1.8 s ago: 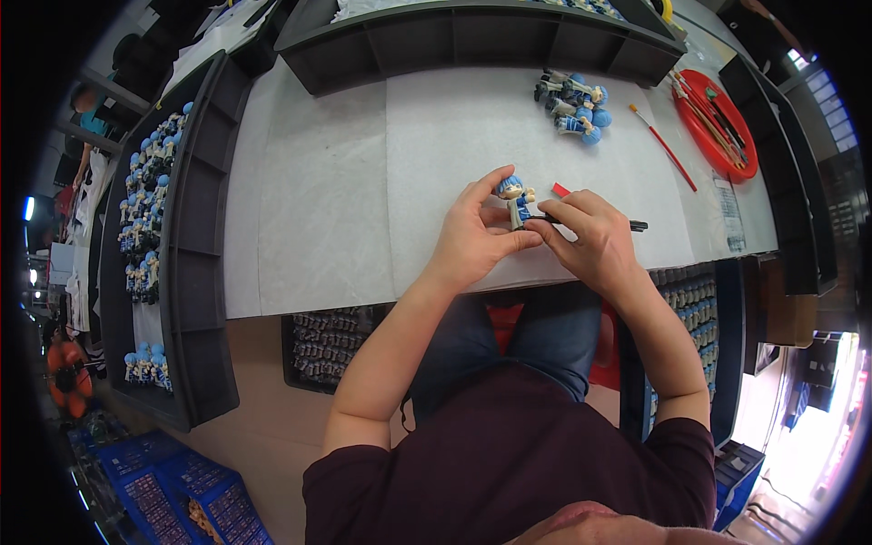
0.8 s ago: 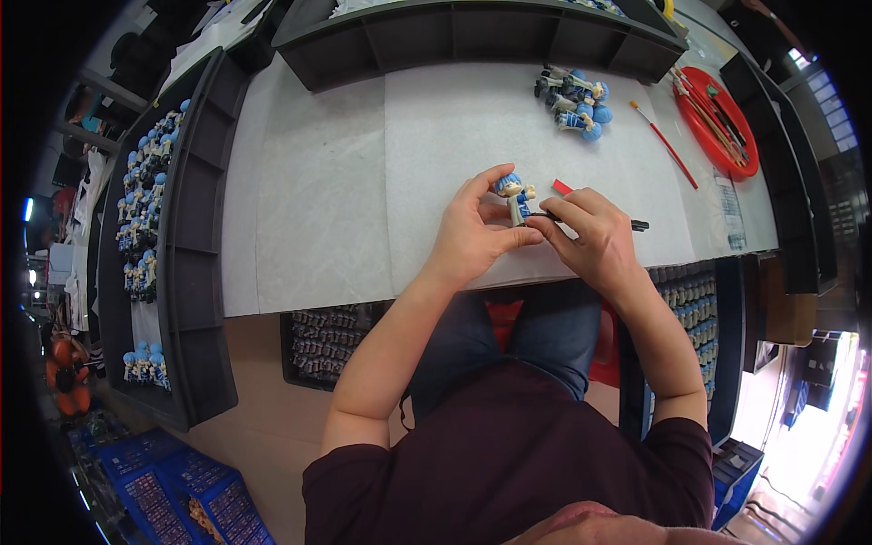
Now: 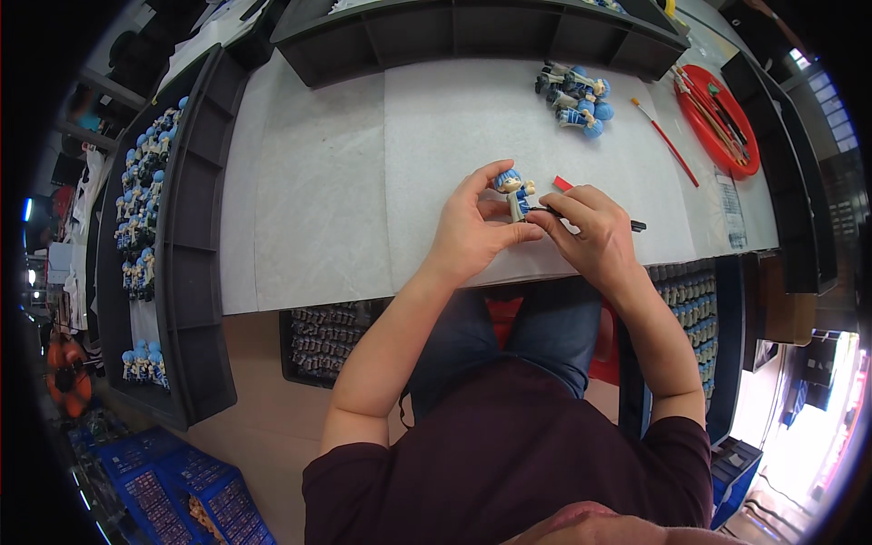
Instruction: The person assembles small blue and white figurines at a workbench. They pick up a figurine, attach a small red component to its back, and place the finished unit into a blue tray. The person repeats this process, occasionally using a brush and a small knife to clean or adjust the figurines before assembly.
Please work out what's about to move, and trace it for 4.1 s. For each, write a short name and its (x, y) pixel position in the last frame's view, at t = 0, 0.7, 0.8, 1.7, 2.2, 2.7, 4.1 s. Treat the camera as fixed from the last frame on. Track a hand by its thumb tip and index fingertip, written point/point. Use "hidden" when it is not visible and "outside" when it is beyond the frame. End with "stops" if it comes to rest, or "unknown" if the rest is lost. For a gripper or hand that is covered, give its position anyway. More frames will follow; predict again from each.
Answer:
black craft knife: (586, 217) (591, 208) (624, 194) (653, 179) stops
small red and gray sanding block: (564, 185) (564, 185) (564, 185) (597, 171) (581, 188) (539, 206) (544, 211)
right hand: (535, 217)/(548, 203) (556, 197)/(567, 186) (589, 173)/(596, 166) (602, 169)/(581, 159) (585, 186)/(566, 172) (536, 209)/(543, 196) (539, 214)/(567, 192)

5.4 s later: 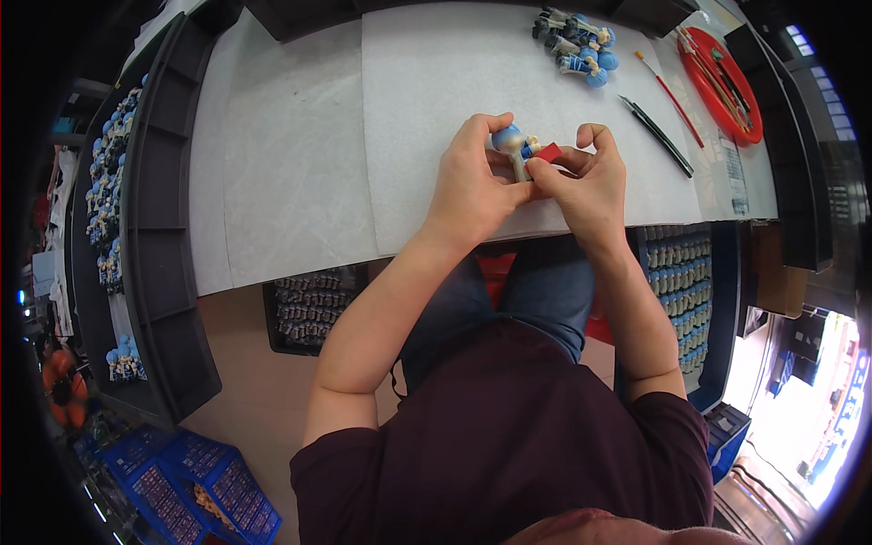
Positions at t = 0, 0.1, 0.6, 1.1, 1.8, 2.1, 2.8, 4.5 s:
blue and white figurine: (516, 150) (518, 151) (519, 155) (519, 152) (521, 152) (519, 152) (517, 150) (541, 145)
small red and gray sanding block: (545, 155) (548, 159) (553, 163) (547, 159) (549, 160) (547, 157) (558, 158) (581, 154)
left hand: (546, 189)/(509, 125) (545, 186)/(508, 124) (546, 188)/(508, 123) (546, 187)/(509, 124) (544, 187)/(510, 123) (546, 186)/(510, 123) (546, 189)/(506, 122) (557, 174)/(529, 120)
right hand: (538, 162)/(576, 143) (536, 165)/(573, 144) (539, 165)/(574, 143) (537, 167)/(572, 144) (537, 166)/(572, 148) (536, 166)/(573, 147) (547, 162)/(585, 147) (565, 157)/(599, 147)

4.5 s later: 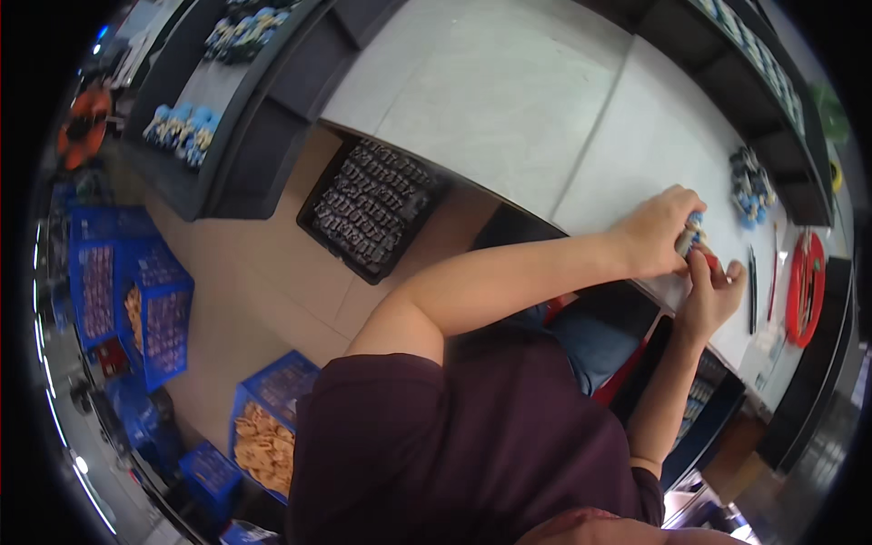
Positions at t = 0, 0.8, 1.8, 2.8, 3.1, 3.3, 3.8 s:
blue and white figurine: (692, 233) (675, 218) (673, 221) (676, 227) stops
small red and gray sanding block: (708, 260) (730, 255) stops
red-handled paintbrush: (774, 275) (774, 275) (774, 275) (803, 313) (748, 339) (740, 340) (747, 334)
left hand: (688, 262)/(698, 210) (677, 260)/(681, 194) (669, 259)/(681, 193) (671, 266)/(686, 201) stops
right hand: (697, 253)/(722, 265) (726, 253)/(746, 259) (767, 294)/(747, 290) (798, 303)/(823, 291) (724, 311)/(728, 279) (698, 295)/(707, 274) (695, 282)/(699, 272)

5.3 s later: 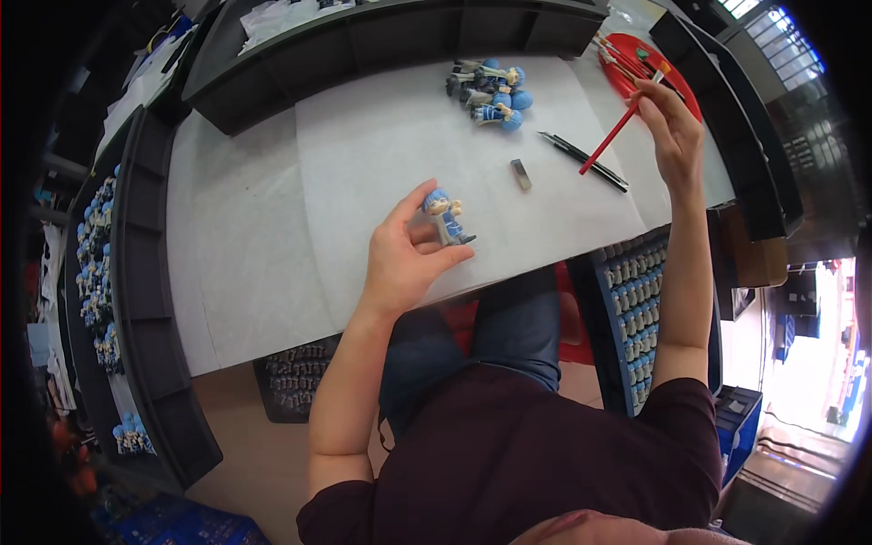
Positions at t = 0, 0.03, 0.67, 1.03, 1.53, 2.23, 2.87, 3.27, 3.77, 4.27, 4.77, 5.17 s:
black craft knife: (586, 161) (586, 161) (579, 160) (516, 227) (516, 230) (520, 227) (519, 230) (519, 230) (519, 229) (518, 230) (509, 213) (587, 162)
red-handled paintbrush: (620, 125) (625, 116) (585, 129) stops
right hand: (640, 108)/(630, 83) (639, 100)/(630, 77) (579, 166)/(574, 146) (500, 234)/(491, 209) (475, 241)/(482, 225) stops

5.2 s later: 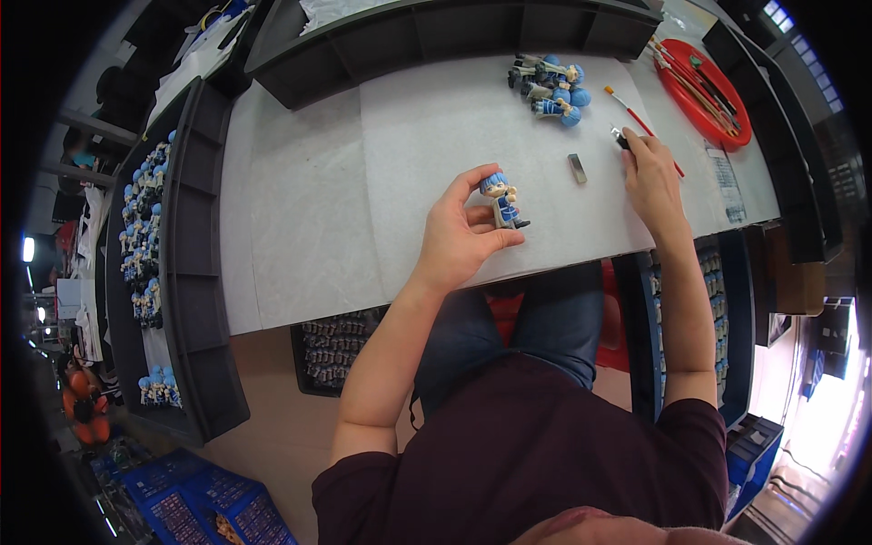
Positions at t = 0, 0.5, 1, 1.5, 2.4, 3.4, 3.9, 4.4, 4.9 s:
blue and white figurine: (501, 200) (500, 200) (501, 200) (499, 199) (500, 199) (519, 210) (573, 219) (583, 125) (561, 88)
red-handled paintbrush: (644, 127) (658, 109) (616, 227) (583, 252) (658, 131) (647, 131) stops
left hand: (521, 238)/(497, 170) (514, 234)/(490, 170) (519, 236)/(495, 172) (521, 235)/(496, 171) (516, 236)/(495, 168) (496, 217)/(481, 189) (555, 203)/(565, 194) (556, 98)/(569, 107) (524, 66)/(537, 75)
right hand: (627, 152)/(627, 127) (656, 114)/(644, 101) (563, 223)/(556, 206) (538, 240)/(535, 229) (664, 118)/(643, 99) (529, 234)/(564, 194) (592, 227)/(591, 199) (678, 38)/(676, 39) (645, 1)/(648, 8)

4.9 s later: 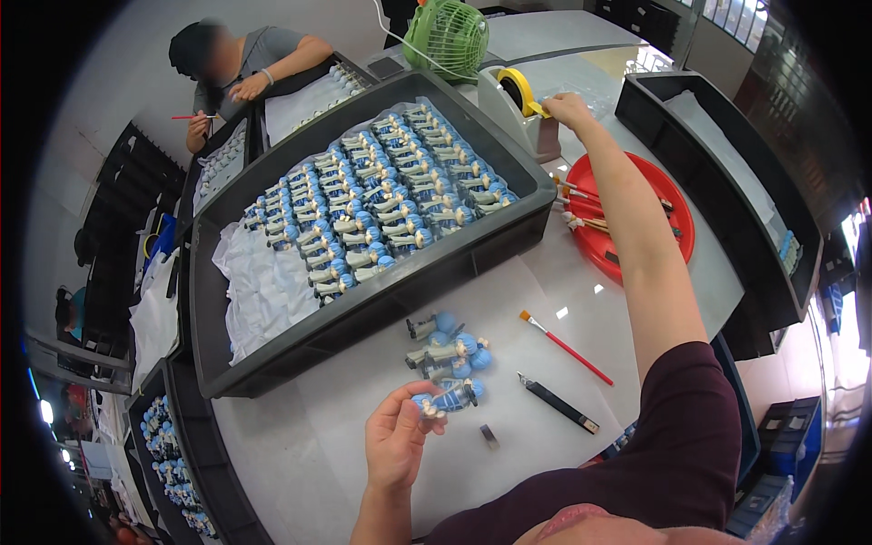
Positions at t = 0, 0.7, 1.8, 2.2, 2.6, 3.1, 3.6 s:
blue and white figurine: (448, 398) (458, 398) (473, 401) (494, 414) (511, 415) (692, 313) (804, 222)
left hand: (406, 400)/(426, 384) (424, 396)/(440, 380) (439, 397)/(456, 381) (467, 420)/(480, 402) (477, 416)/(491, 397) (462, 442)/(449, 411) (426, 473)/(417, 463)
right hand: (542, 105)/(548, 109) (550, 118)/(558, 114) (503, 406)/(507, 393) (516, 409)/(514, 381) (527, 430)/(507, 395) (689, 337)/(695, 311) (799, 222)/(800, 220)

